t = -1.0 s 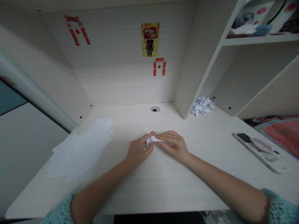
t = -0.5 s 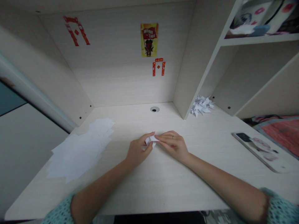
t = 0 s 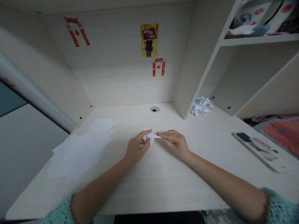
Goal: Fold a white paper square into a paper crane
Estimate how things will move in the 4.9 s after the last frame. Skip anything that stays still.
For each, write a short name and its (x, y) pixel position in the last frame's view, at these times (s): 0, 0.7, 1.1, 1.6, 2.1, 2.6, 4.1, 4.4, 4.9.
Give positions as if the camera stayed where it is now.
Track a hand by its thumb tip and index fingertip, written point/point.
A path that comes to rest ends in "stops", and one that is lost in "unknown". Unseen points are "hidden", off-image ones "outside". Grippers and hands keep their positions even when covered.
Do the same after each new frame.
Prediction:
folded white origami paper: (151, 138) (150, 136) (154, 137) (153, 137) (152, 137) (153, 138) (156, 143) stops
left hand: (149, 140)/(151, 131) (150, 138)/(149, 133) (152, 141)/(153, 134) (156, 144)/(151, 128) (152, 141)/(150, 131) (152, 142)/(151, 132) (156, 145)/(160, 141) (157, 146)/(155, 132) (154, 142)/(154, 133)
right hand: (161, 140)/(157, 134) (160, 138)/(155, 135) (156, 143)/(154, 141) (159, 140)/(157, 132) (158, 142)/(155, 133) (159, 141)/(156, 136) (159, 142)/(155, 140) (160, 140)/(156, 138) (160, 141)/(155, 137)

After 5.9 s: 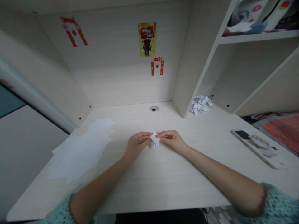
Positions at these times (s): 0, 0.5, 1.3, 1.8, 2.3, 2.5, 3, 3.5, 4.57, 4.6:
left hand: (153, 140)/(153, 135) (152, 140)/(153, 139) (154, 140)/(152, 132) (155, 140)/(155, 135) (156, 142)/(156, 143) (157, 143)/(157, 144) (153, 138)/(153, 140) (151, 136)/(154, 141) (150, 136)/(154, 137) (150, 136)/(154, 137)
right hand: (158, 140)/(156, 138) (159, 141)/(157, 138) (158, 138)/(157, 136) (158, 137)/(158, 133) (158, 139)/(159, 132) (157, 141)/(158, 135) (156, 139)/(154, 141) (155, 142)/(157, 148) (154, 144)/(158, 151) (154, 144)/(158, 151)

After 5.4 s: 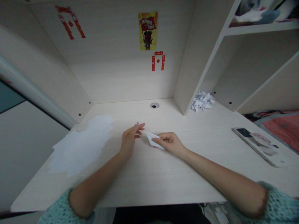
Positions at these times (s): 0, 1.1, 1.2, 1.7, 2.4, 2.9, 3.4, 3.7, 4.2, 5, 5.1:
folded white origami paper: (153, 139) (147, 134) (148, 133) (153, 130) (151, 130) (151, 132) stops
left hand: (138, 124)/(144, 125) (139, 126)/(142, 128) (138, 125)/(141, 125) (150, 131)/(146, 123) (150, 134)/(148, 125) (148, 132)/(149, 130) (149, 132)/(146, 133) (150, 134)/(146, 132) (150, 135)/(150, 127) (154, 138)/(151, 126) (155, 140)/(152, 127)
right hand: (154, 140)/(155, 147) (154, 140)/(155, 143) (156, 139)/(156, 142) (160, 137)/(155, 133) (155, 142)/(152, 132) (157, 138)/(157, 135) (157, 137)/(155, 136) (158, 135)/(155, 134) (157, 135)/(154, 133) (155, 139)/(155, 138) (155, 140)/(155, 139)

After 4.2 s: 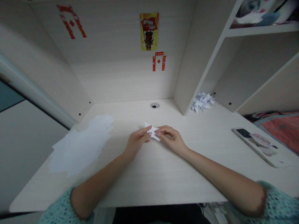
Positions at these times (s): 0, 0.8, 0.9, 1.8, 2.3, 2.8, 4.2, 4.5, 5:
left hand: (152, 135)/(151, 127) (155, 138)/(152, 125) (156, 140)/(154, 127) (154, 139)/(154, 129) (152, 139)/(150, 124) (154, 139)/(150, 123) (155, 140)/(151, 125) (155, 137)/(152, 127) (152, 137)/(153, 127)
right hand: (158, 135)/(156, 133) (156, 138)/(156, 138) (156, 140)/(156, 139) (161, 137)/(157, 136) (162, 140)/(155, 139) (161, 139)/(155, 133) (162, 137)/(153, 129) (163, 137)/(153, 128) (158, 140)/(154, 128)

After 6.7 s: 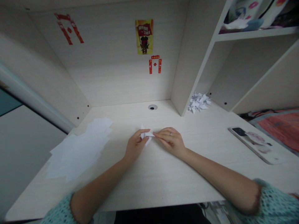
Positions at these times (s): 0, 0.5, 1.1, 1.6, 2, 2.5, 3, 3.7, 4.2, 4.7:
folded white origami paper: (147, 135) (148, 135) (151, 135) (152, 136) (152, 136) (153, 136) (155, 135) (154, 133) (155, 138) (153, 139)
left hand: (149, 137)/(150, 131) (150, 139)/(145, 134) (153, 141)/(150, 132) (154, 143)/(152, 129) (153, 143)/(152, 132) (152, 143)/(154, 133) (151, 143)/(155, 135) (154, 145)/(153, 129) (155, 144)/(153, 129) (152, 142)/(153, 132)
right hand: (158, 138)/(153, 134) (154, 146)/(154, 128) (155, 140)/(153, 127) (157, 138)/(153, 129) (157, 138)/(153, 131) (157, 138)/(154, 132) (157, 138)/(154, 134) (158, 136)/(156, 131) (157, 141)/(151, 135) (155, 143)/(150, 137)

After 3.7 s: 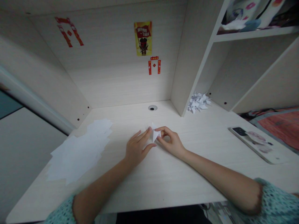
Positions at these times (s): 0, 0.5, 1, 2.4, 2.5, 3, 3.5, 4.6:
folded white origami paper: (155, 134) (155, 138) (153, 140) (153, 138) (152, 137) (153, 137) (153, 136) (152, 134)
left hand: (154, 145)/(153, 130) (155, 145)/(153, 130) (152, 142)/(153, 133) (150, 139)/(152, 134) (149, 139)/(151, 134) (150, 139)/(151, 136) (150, 139)/(150, 136) (152, 140)/(150, 134)
right hand: (158, 137)/(156, 132) (157, 142)/(151, 136) (155, 143)/(151, 138) (156, 145)/(151, 137) (156, 144)/(152, 136) (157, 139)/(154, 135) (157, 139)/(157, 137) (156, 139)/(155, 135)

